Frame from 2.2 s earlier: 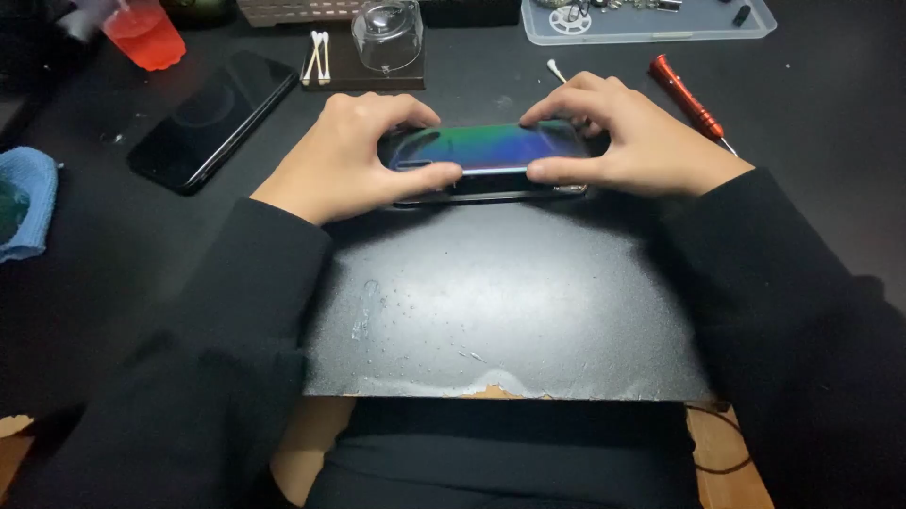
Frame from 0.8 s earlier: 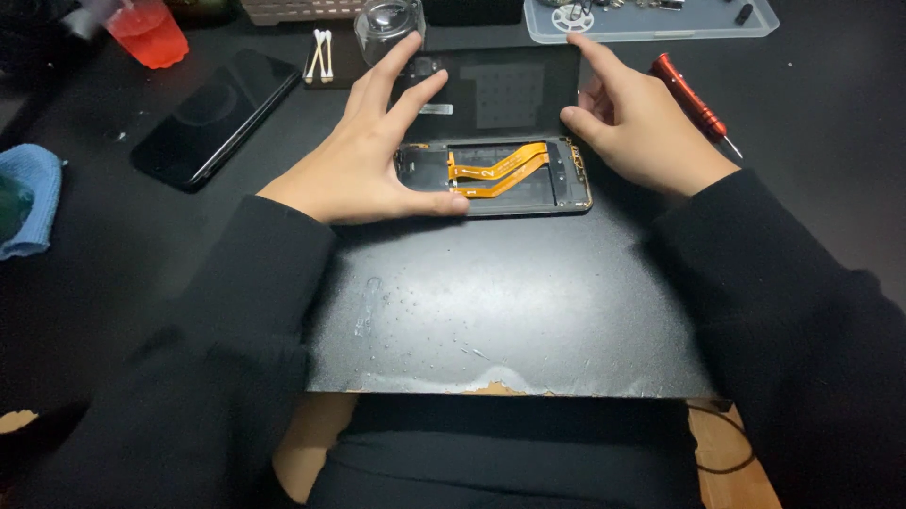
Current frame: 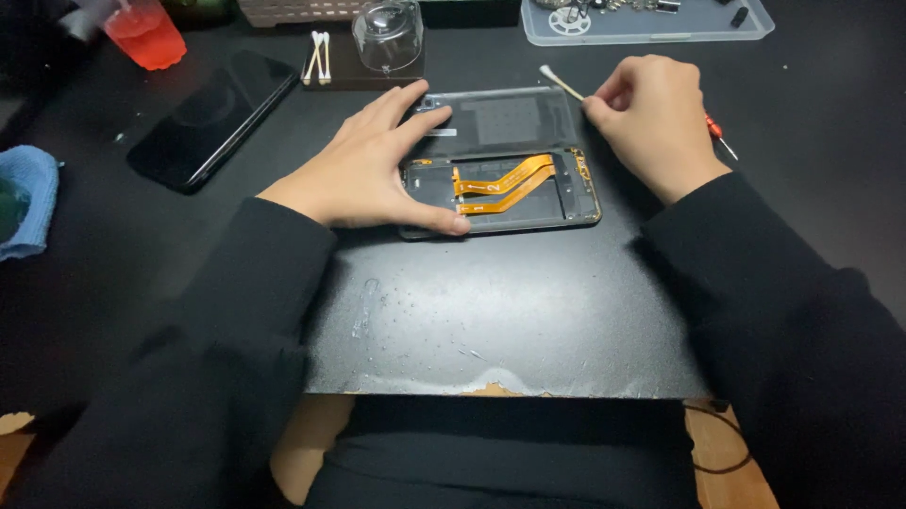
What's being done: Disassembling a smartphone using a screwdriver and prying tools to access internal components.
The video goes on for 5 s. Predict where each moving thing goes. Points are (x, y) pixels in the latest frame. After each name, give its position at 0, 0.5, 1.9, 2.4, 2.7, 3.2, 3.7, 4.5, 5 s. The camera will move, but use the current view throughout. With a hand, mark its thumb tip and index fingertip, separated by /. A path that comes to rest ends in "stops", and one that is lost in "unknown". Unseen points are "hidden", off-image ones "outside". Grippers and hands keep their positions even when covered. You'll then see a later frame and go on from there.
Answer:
phone back cover: (495, 122) (553, 96) (536, 86) stops
smartphone body with orange flex cables: (498, 195) (554, 164) (549, 152) stops
red screwdriver: (712, 126) (712, 126) (690, 39) (679, 49) (674, 50) (665, 68) (655, 55) (635, 94) (687, 47)
cotton swab: (563, 85) (617, 75) stops
left hand: (461, 231)/(448, 110) (522, 198)/(501, 88) (564, 185)/(588, 141) (561, 181)/(581, 153) stops
right hand: (592, 99)/(600, 108) (645, 93)/(643, 105) (690, 19)/outside (690, 18)/outside (682, 20)/outside (683, 19)/outside (647, 38)/outside (653, 45)/outside (665, 29)/outside

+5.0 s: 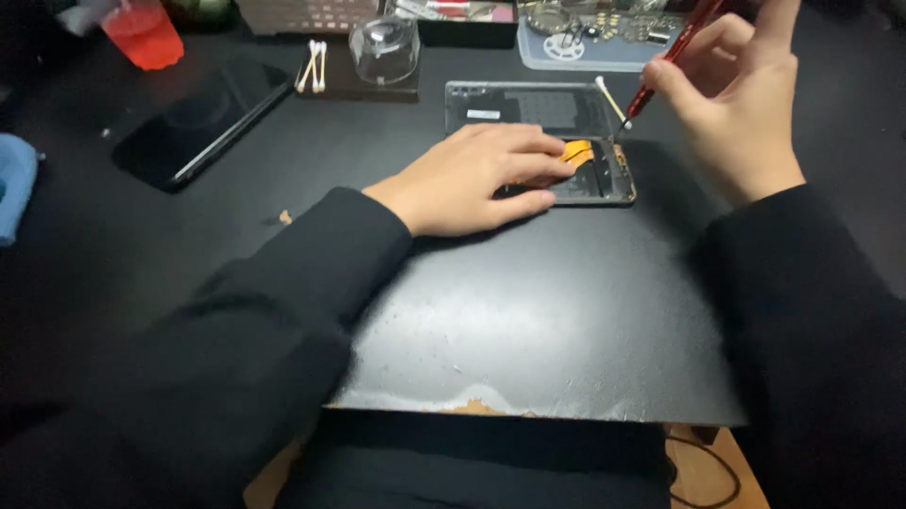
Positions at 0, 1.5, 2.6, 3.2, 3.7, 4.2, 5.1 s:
red screwdriver: (671, 55) (679, 51) (676, 32) (681, 29) (680, 25) stops
left hand: (551, 198)/(574, 171) (549, 182)/(577, 132) (560, 171)/(560, 134) (559, 177)/(560, 138) stops
right hand: (653, 61)/outside (644, 66)/outside (650, 68)/outside (641, 71)/outside (633, 78)/outside (622, 104)/outside (630, 83)/outside

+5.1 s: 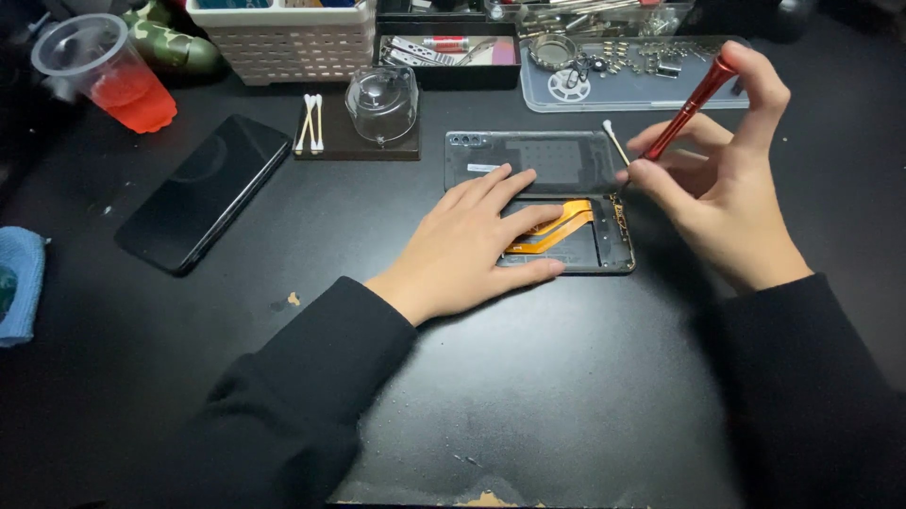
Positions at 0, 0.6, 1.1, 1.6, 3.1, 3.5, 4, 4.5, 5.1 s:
red screwdriver: (679, 119) (717, 118) (633, 180) (621, 179) (612, 187) (642, 153) (708, 113) (691, 121) (690, 120)
right hand: (630, 170)/(715, 58) (675, 156)/(758, 37) (617, 195)/(625, 194) (615, 190)/(628, 196) (616, 200)/(646, 199) (645, 173)/(669, 170) (693, 101)/(783, 36) (672, 111)/(742, 65) (668, 111)/(739, 72)

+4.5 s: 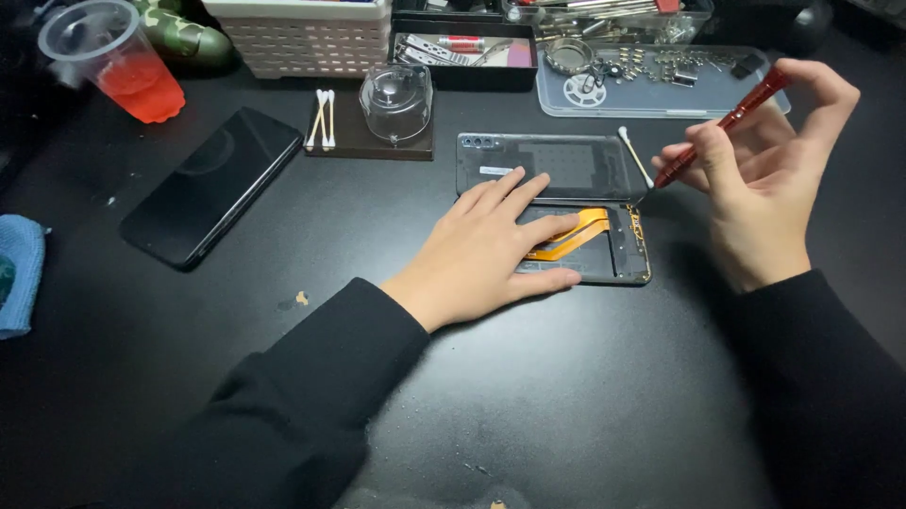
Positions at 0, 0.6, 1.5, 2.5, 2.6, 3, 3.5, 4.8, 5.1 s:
red screwdriver: (716, 131) (715, 130) (704, 130) (706, 129) (706, 128) (746, 138) (660, 187) (642, 165) (637, 165)
left hand: (576, 280)/(578, 220) (575, 280)/(577, 219) (574, 279)/(578, 220) (573, 279)/(578, 219) (574, 279)/(579, 219) (574, 279)/(577, 219) (574, 279)/(578, 220) (571, 280)/(576, 218) (441, 84)/(445, 91)
right hand: (696, 120)/(773, 77) (692, 121)/(769, 84) (686, 135)/(755, 72) (671, 140)/(755, 68) (678, 136)/(756, 66) (761, 107)/(803, 51) (625, 205)/(638, 208) (628, 182)/(623, 195) (626, 187)/(631, 187)

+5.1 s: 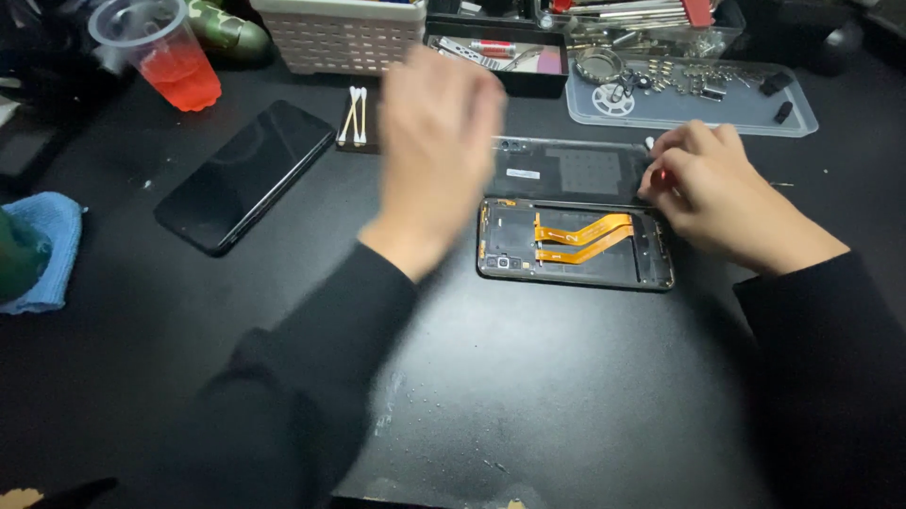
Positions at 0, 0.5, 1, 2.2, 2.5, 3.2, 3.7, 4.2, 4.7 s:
red screwdriver: (664, 175) (653, 114) (501, 31) (467, 31) (468, 53) (597, 39) (595, 46) (589, 58) (586, 56)
small clear plastic container: (434, 102) (434, 102) (434, 102) (434, 102) (423, 103) (539, 90) (540, 96) (536, 103) (532, 99)
left hand: (484, 86)/(487, 93) (406, 85)/(408, 52) (422, 67)/(397, 33) (381, 116)/(380, 99) (385, 105)/(385, 90) (514, 86)/(500, 96) (510, 93)/(500, 97) (510, 93)/(492, 100) (506, 84)/(490, 109)
right hand: (651, 196)/(656, 197) (630, 133)/(631, 137) (481, 47)/(492, 59) (441, 50)/(465, 61) (442, 87)/(469, 88) (543, 70)/(580, 86) (556, 85)/(578, 94) (551, 95)/(580, 97) (548, 91)/(580, 91)

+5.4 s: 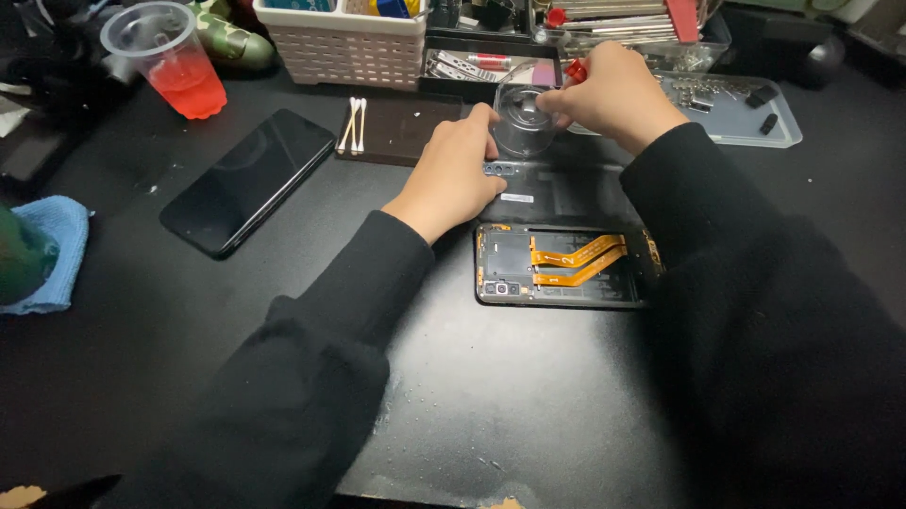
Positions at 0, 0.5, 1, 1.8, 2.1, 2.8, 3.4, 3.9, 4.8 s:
red screwdriver: (576, 71) (599, 69) (586, 60) (733, 71) (801, 76) (760, 186) (745, 185) (732, 175) (741, 177)
small clear plastic container: (525, 113) (542, 119) (536, 115) (526, 111) stops
left hand: (502, 186)/(501, 126) (508, 172)/(497, 127) (500, 165)/(494, 141) (541, 220)/(514, 172) (541, 210)/(523, 163) (596, 296)/(605, 245) stops
right hand: (540, 102)/(566, 101) (563, 104)/(584, 108) (564, 98)/(574, 98) outside/(632, 15) (833, 35)/(825, 11) (760, 164)/(826, 146) (735, 173)/(805, 155) (717, 187)/(782, 137) (721, 195)/(787, 135)

